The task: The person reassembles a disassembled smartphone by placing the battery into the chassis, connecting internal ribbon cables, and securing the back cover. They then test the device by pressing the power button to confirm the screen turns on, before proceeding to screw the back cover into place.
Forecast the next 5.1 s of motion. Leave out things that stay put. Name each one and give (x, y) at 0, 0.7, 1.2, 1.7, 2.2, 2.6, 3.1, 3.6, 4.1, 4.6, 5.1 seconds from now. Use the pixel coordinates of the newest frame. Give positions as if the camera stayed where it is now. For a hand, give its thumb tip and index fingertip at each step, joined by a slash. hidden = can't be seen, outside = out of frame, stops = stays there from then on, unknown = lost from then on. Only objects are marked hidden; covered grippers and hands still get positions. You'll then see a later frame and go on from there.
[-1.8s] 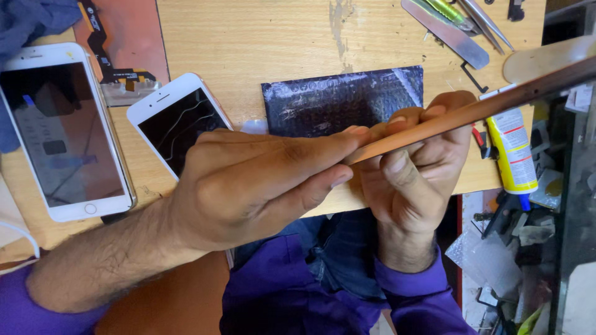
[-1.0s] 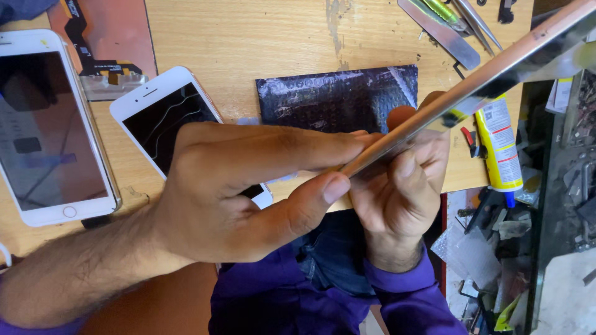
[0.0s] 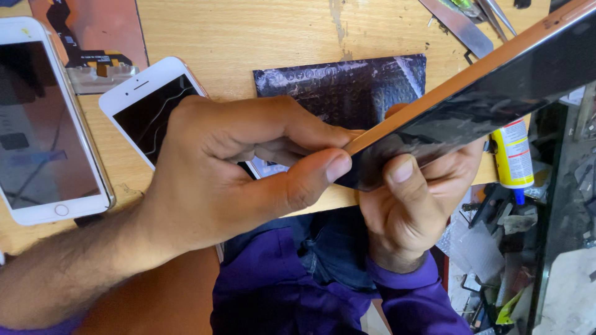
gold-edged smartphone with open back: (480, 102) (444, 98) (488, 87) hidden hidden hidden hidden hidden hidden hidden hidden
left hand: (329, 170)/(336, 147) (347, 184)/(365, 122) (369, 187)/(405, 204) unknown
right hand: (402, 162)/(443, 115) (419, 144)/(414, 112) (447, 165)/(438, 72) unknown

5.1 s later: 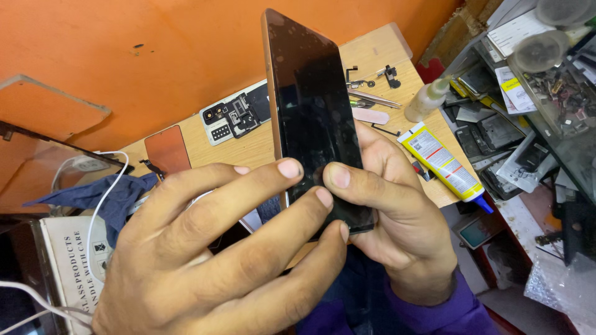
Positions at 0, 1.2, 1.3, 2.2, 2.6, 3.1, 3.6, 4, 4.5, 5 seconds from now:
gold-edged smartphone with open back: (317, 126) (319, 117) (318, 115) (367, 94) (320, 122) (306, 163) (325, 175) (315, 172) (269, 189) (261, 128)
left hand: (317, 248)/(334, 239) (322, 233)/(334, 234) (324, 244)/(329, 227) (307, 210)/(247, 102) (264, 174)/(189, 77) (260, 225)/(188, 117) (237, 221)/(220, 169) (224, 238)/(193, 159) (282, 231)/(246, 158) (275, 137)/(257, 88)
right hand: (336, 171)/(305, 125) (333, 166)/(305, 125) (333, 168)/(309, 117) (328, 192)/(350, 91) (305, 206)/(315, 119) (301, 201)/(308, 154) (297, 205)/(304, 172) (295, 210)/(309, 177) (299, 203)/(308, 178) (293, 183)/(305, 150)

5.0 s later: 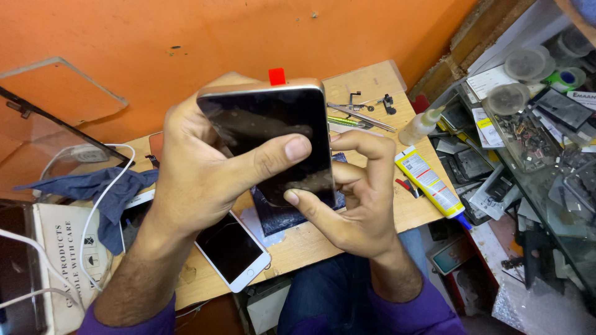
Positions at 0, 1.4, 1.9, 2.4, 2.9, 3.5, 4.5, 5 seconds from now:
gold-edged smartphone with open back: (279, 140) (268, 134) (266, 132) (263, 134) stops
left hand: (297, 145)/(286, 105) (288, 122)/(278, 90) (281, 106)/(274, 72) (280, 107)/(272, 73) (278, 105)/(270, 76) stops
right hand: (296, 193)/(311, 163) (286, 186)/(328, 134) (287, 179)/(323, 121) (282, 177)/(318, 119) stops

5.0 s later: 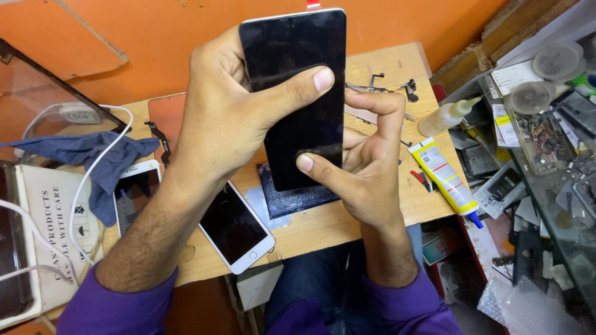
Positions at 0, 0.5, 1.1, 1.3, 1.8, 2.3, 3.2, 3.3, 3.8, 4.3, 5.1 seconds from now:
gold-edged smartphone with open back: (298, 102) (301, 104) (313, 101) (325, 95) (346, 123) (336, 143) (319, 174) (317, 174) (304, 184) stops
black inner cover plate with charging coil: hidden hidden hidden (267, 103) (267, 103) (267, 103) (271, 96) (273, 94) (263, 112) (304, 171) (281, 183)
left hand: (322, 76)/(313, 43) (323, 76)/(313, 52) (300, 51)/(319, 36) (263, 22)/(289, 21) (291, 78)/(306, 87) (303, 123)/(298, 124) (264, 119)/(246, 78) (263, 121)/(246, 79) (277, 132)/(255, 96) (320, 178)/(311, 75) (260, 169)/(248, 144)
right hand: (304, 158)/(352, 100) (305, 157)/(351, 80) (312, 154)/(330, 101) (321, 152)/(339, 106) (370, 114)/(360, 115) (355, 140)/(345, 137) (356, 189)/(328, 170) (355, 194)/(326, 173) (355, 151)/(340, 130) (330, 180)/(324, 144) (298, 210)/(279, 182)

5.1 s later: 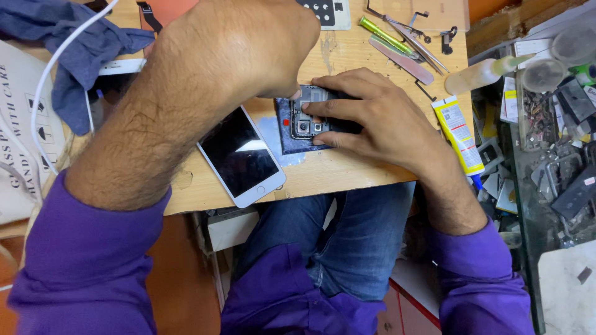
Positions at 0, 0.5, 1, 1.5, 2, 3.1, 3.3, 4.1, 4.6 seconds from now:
left hand: (285, 88)/(276, 53) (283, 103)/(292, 72) (289, 112)/(293, 75) (284, 135)/(295, 74) (284, 136)/(297, 76) (298, 120)/(292, 87) (295, 126)/(287, 96) (295, 138)/(287, 98) (293, 141)/(287, 99)
right hand: (320, 145)/(307, 109) (321, 142)/(307, 109) (320, 142)/(302, 109) (320, 137)/(305, 113) (321, 138)/(306, 114) (317, 133)/(309, 106) (316, 136)/(308, 100) (323, 133)/(308, 106) (329, 135)/(309, 106)

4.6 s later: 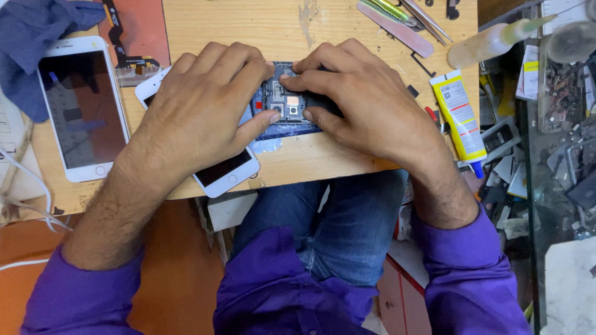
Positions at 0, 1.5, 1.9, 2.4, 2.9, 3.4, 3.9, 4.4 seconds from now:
black inner cover plate with charging coil: (302, 93) (304, 86) (303, 81) (304, 84) (307, 90) stops
left hand: (272, 123)/(263, 73) (267, 118)/(287, 84) (266, 113)/(286, 82) (267, 117)/(288, 79) (270, 120)/(266, 87) (262, 123)/(262, 107) (249, 101)/(252, 89) (257, 112)/(261, 99)
right hand: (313, 117)/(289, 82) (327, 127)/(305, 102) (323, 126)/(307, 107) (316, 131)/(306, 107) (315, 131)/(311, 118) (315, 134)/(309, 107) (318, 133)/(287, 92) (316, 130)/(283, 105)

